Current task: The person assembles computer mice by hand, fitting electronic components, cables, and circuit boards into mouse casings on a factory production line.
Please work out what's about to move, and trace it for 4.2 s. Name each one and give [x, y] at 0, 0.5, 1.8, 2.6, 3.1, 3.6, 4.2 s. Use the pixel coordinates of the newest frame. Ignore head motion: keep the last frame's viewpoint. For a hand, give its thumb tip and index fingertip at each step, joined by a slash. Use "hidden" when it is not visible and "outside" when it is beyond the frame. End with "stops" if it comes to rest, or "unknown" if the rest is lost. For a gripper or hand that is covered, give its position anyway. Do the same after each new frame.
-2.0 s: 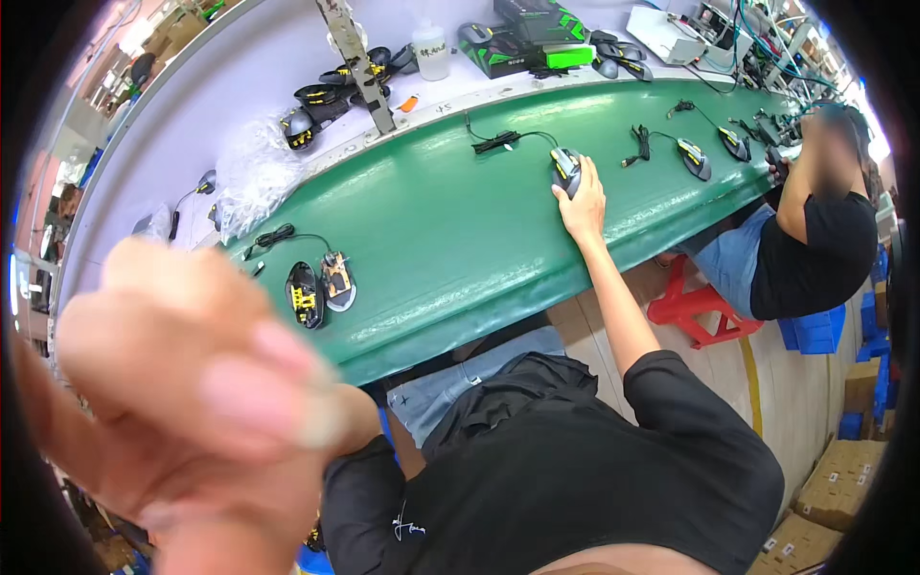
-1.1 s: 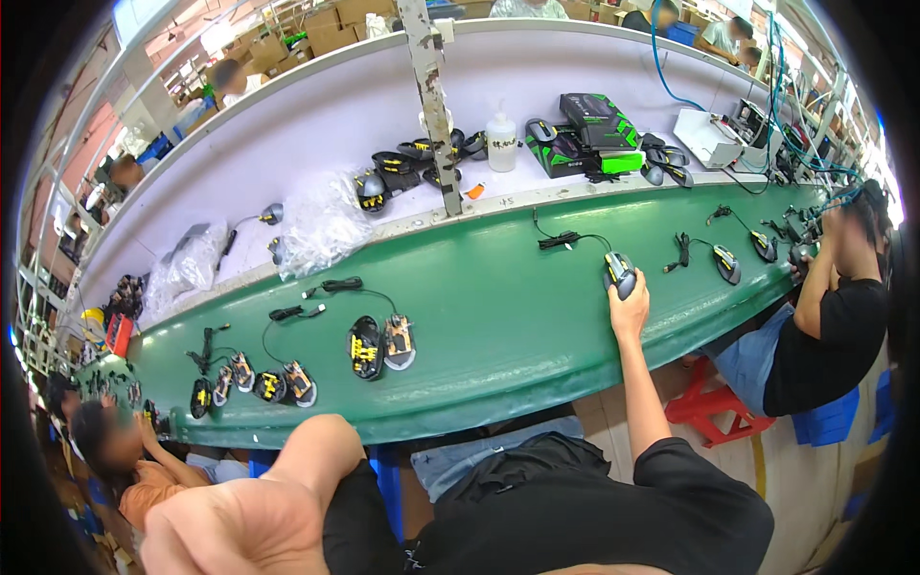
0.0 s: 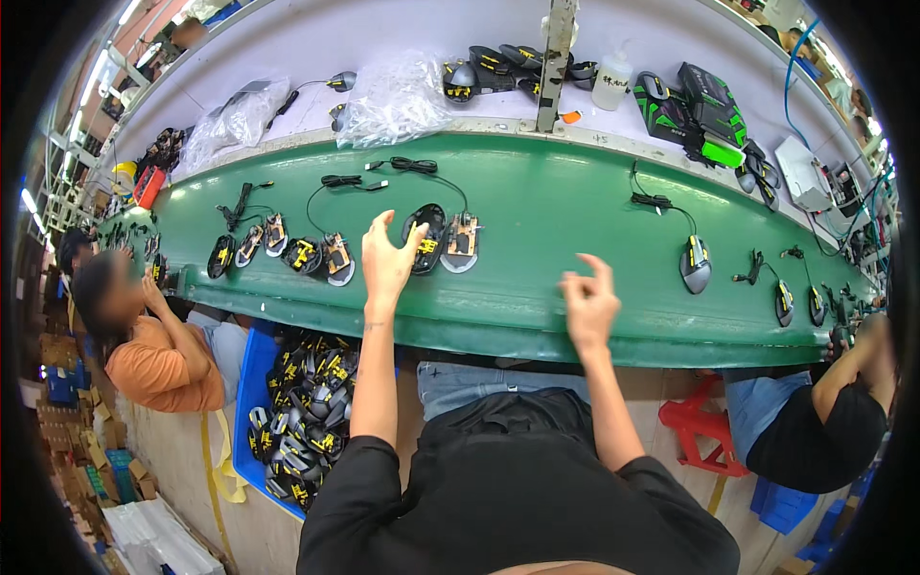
wired mouse base with circuit board: [460, 241] [458, 252] [490, 274] [506, 306] [499, 302] [496, 302] [505, 306]
black and yellow mouse top shell: [424, 239] [422, 272] [611, 282] [611, 269] stops
left hand: [425, 228]/[391, 212] [436, 277]/[419, 256] [507, 288]/[503, 250] [482, 289]/[503, 264] [475, 284]/[501, 268] [474, 283]/[500, 267] [515, 292]/[513, 277]
right hand: [570, 274]/[584, 256] [461, 270]/[474, 215] [616, 284]/[636, 267] [535, 291]/[538, 283] [521, 293]/[535, 283] [519, 295]/[537, 302] [548, 331]/[540, 320]

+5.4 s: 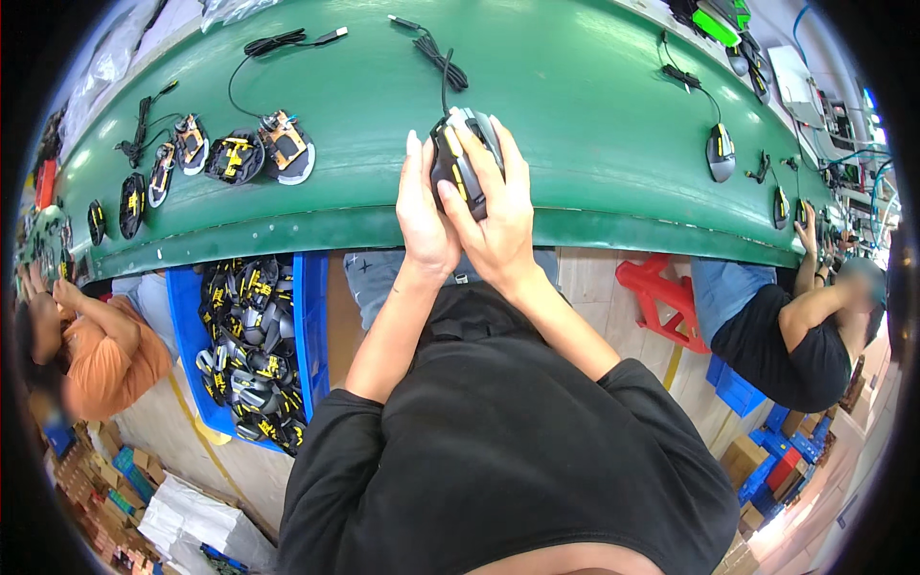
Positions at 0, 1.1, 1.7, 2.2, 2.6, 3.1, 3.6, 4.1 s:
wired mouse base with circuit board: [460, 172] [426, 180] [462, 189] [477, 182] [601, 103] [669, 155] stops
black and yellow mouse top shell: [466, 161] [447, 185] [460, 173] [468, 164] [599, 103] hidden hidden hidden
wired mouse base with circuit board: [287, 147] [287, 147] [287, 147] [287, 147] [287, 147] [287, 147] [287, 147] [307, 145]
black and yellow mouse top shell: [236, 157] [236, 157] [236, 157] [236, 157] [236, 157] [236, 157] [300, 176] [528, 102]
left hand: [405, 147]/[451, 121] [465, 198]/[448, 160] [440, 177]/[437, 138] [474, 220]/[452, 157] [458, 195]/[434, 148] [227, 167]/[221, 186] [279, 179]/[274, 166] [337, 140]/[292, 136]
right hand: [446, 189]/[461, 131] [469, 200]/[477, 155] [444, 203]/[469, 160] [470, 178]/[471, 149] [622, 110]/[612, 98] [517, 88]/[531, 64] [319, 172]/[332, 126] [430, 89]/[447, 60]

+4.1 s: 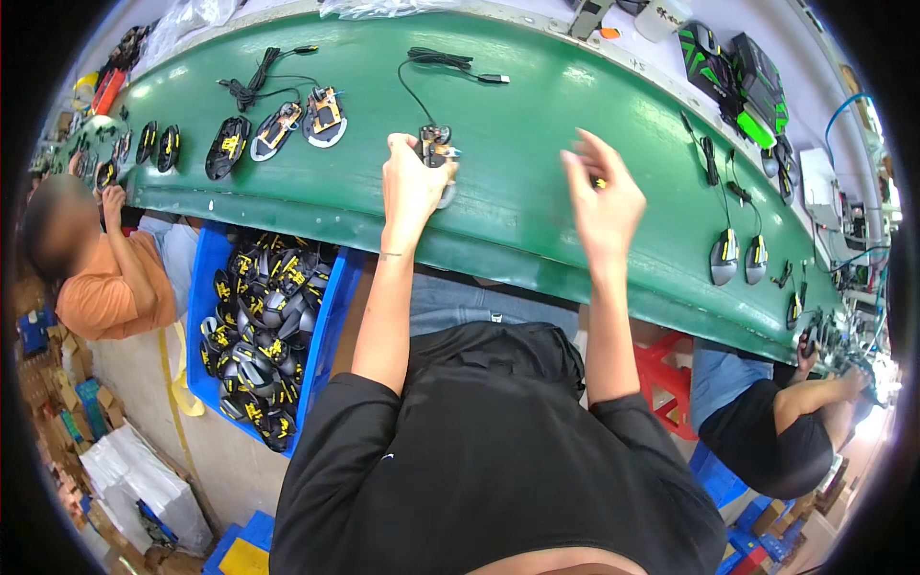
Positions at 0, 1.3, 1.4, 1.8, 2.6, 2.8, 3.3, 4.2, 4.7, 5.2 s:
wired mouse base with circuit board: [436, 161] [498, 232] [487, 222] [494, 230] [477, 210] [492, 218] [512, 224] [527, 216] [581, 211] [694, 242]
black and yellow mouse top shell: [597, 181] [597, 181] [597, 181] [597, 181] [597, 181] [649, 190] [634, 195] [521, 226] [583, 212] hidden
black and yellow mouse top shell: [227, 147] [227, 147] [227, 147] [227, 147] [227, 147] [227, 147] [227, 147] [227, 147] [227, 147] [282, 145]
left hand: [465, 168]/[420, 147] [517, 233]/[502, 193] [512, 226]/[499, 184] [465, 199]/[502, 189] [480, 195]/[471, 173] [495, 205]/[486, 181] [517, 211]/[504, 178] [526, 233]/[522, 195] [551, 226]/[552, 206] [312, 135]/[287, 124]
right hand: [568, 157]/[583, 138] [506, 181]/[508, 178] [529, 178]/[534, 178] [518, 215]/[518, 206] [574, 225]/[592, 202] [633, 198]/[667, 180] [616, 197]/[632, 178] [529, 249]/[547, 201] [617, 197]/[608, 199] [686, 179]/[700, 179]

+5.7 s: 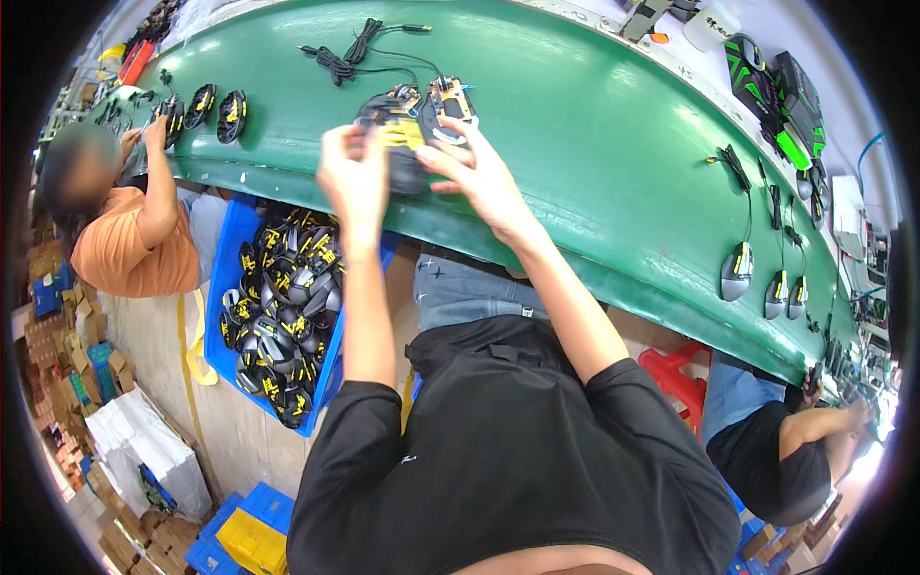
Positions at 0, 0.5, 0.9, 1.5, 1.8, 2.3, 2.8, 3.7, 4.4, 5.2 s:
wired mouse base with circuit board: [451, 109] [478, 113] [553, 180] [554, 187] [560, 190] [575, 191] [562, 201] [565, 199] [574, 195] [554, 230]
black and yellow mouse top shell: [397, 144] [670, 197] [674, 204] [674, 204] [674, 204] [674, 204] [673, 221] [684, 225] [684, 225] [692, 224]
curved translucent plastic strip: hidden hidden [551, 260] [551, 260] [551, 260] [551, 260] [551, 260] [534, 247] [563, 238] [525, 275]
left hand: [384, 131]/[364, 129] [495, 130]/[458, 95] [551, 193]/[517, 151] [555, 203]/[551, 163] [530, 191]/[546, 160] [542, 180]/[546, 163] [543, 184]/[540, 162] [516, 174]/[529, 146] [556, 234]/[513, 134] [511, 172]/[560, 183]
right hand: [427, 156]/[440, 134] [683, 198]/[710, 194] [556, 179]/[576, 170] [562, 188]/[569, 180] [553, 226]/[543, 196] [668, 225]/[690, 184] [690, 217]/[702, 215] [557, 261]/[550, 250] [575, 243]/[580, 228] [683, 212]/[712, 206]

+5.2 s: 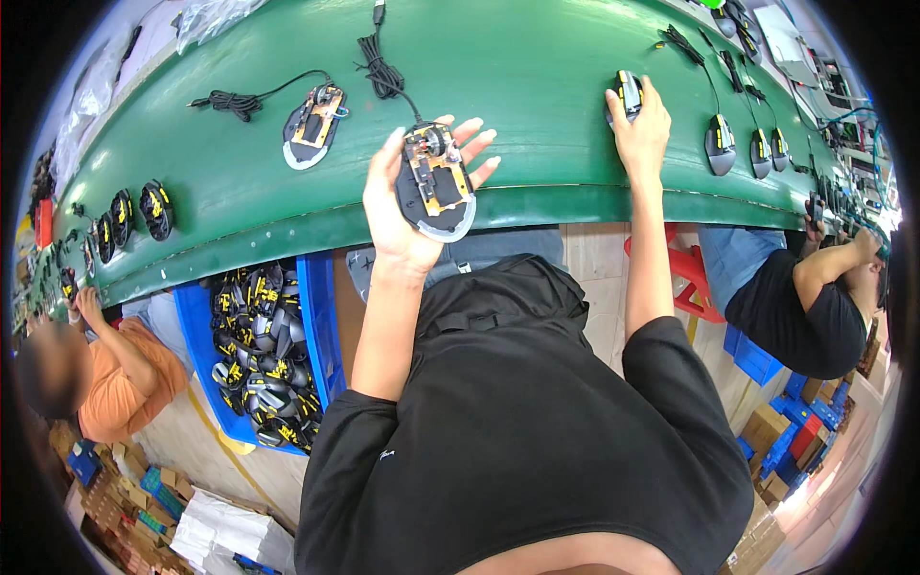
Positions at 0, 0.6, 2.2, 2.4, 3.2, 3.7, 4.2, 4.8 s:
wired mouse base with circuit board: [436, 181] [424, 184] [557, 125] [511, 137] [526, 146] [627, 125] stops
black and yellow mouse top shell: [625, 99] [454, 168] [563, 129] [534, 154] [568, 140] hidden hidden hidden
wired mouse base with circuit board: [313, 125] [313, 125] [313, 125] [313, 125] [313, 125] [344, 126] [370, 164] [341, 185]
left hand: [386, 134]/[446, 118] [379, 152]/[435, 117] [502, 166]/[486, 135] [537, 166]/[506, 121] [527, 155]/[520, 139] [371, 113]/[320, 103] [416, 157]/[406, 126] [393, 147]/[388, 133]
right hand: [608, 91]/[639, 73] [438, 186]/[440, 122] [607, 133]/[588, 129] [578, 162]/[535, 149] [601, 141]/[590, 127] [541, 95]/[552, 84] [429, 124]/[433, 117] [427, 185]/[417, 185]

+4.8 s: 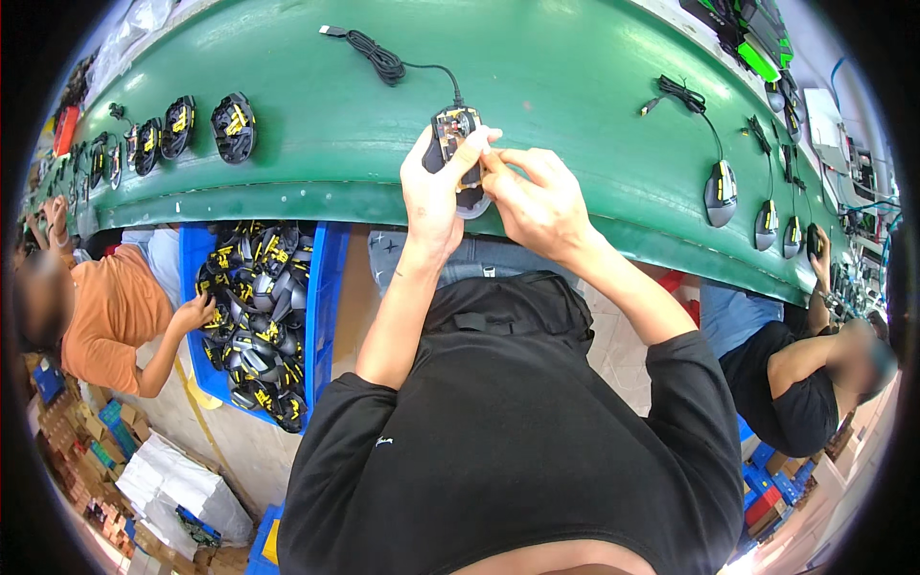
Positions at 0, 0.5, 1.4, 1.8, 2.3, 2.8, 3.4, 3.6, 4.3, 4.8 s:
wired mouse base with circuit board: [460, 158] [479, 186] [475, 204] [436, 198] [431, 203] [431, 190] [472, 156] [480, 154] [475, 153] [488, 172]
black and yellow mouse top shell: [233, 128] [233, 128] [233, 128] [233, 128] [234, 101] [563, 57] [563, 119] [490, 147] [472, 146] [483, 179]
left hand: [479, 135]/[475, 119] [506, 176]/[501, 145] [515, 187]/[506, 165] [469, 178]/[467, 159] [467, 175]/[466, 157] [457, 169]/[460, 155] [487, 140]/[484, 121] [452, 127]/[488, 112] [488, 150]/[465, 113] [498, 188]/[485, 155]
right hand: [499, 184]/[493, 181] [488, 112]/[478, 102] [495, 146]/[506, 142] [446, 82]/[460, 65] [276, 101]/[266, 79] [591, 55]/[585, 41] [538, 115]/[551, 86] [483, 143]/[507, 102] [490, 175]/[517, 106] [509, 188]/[515, 154]

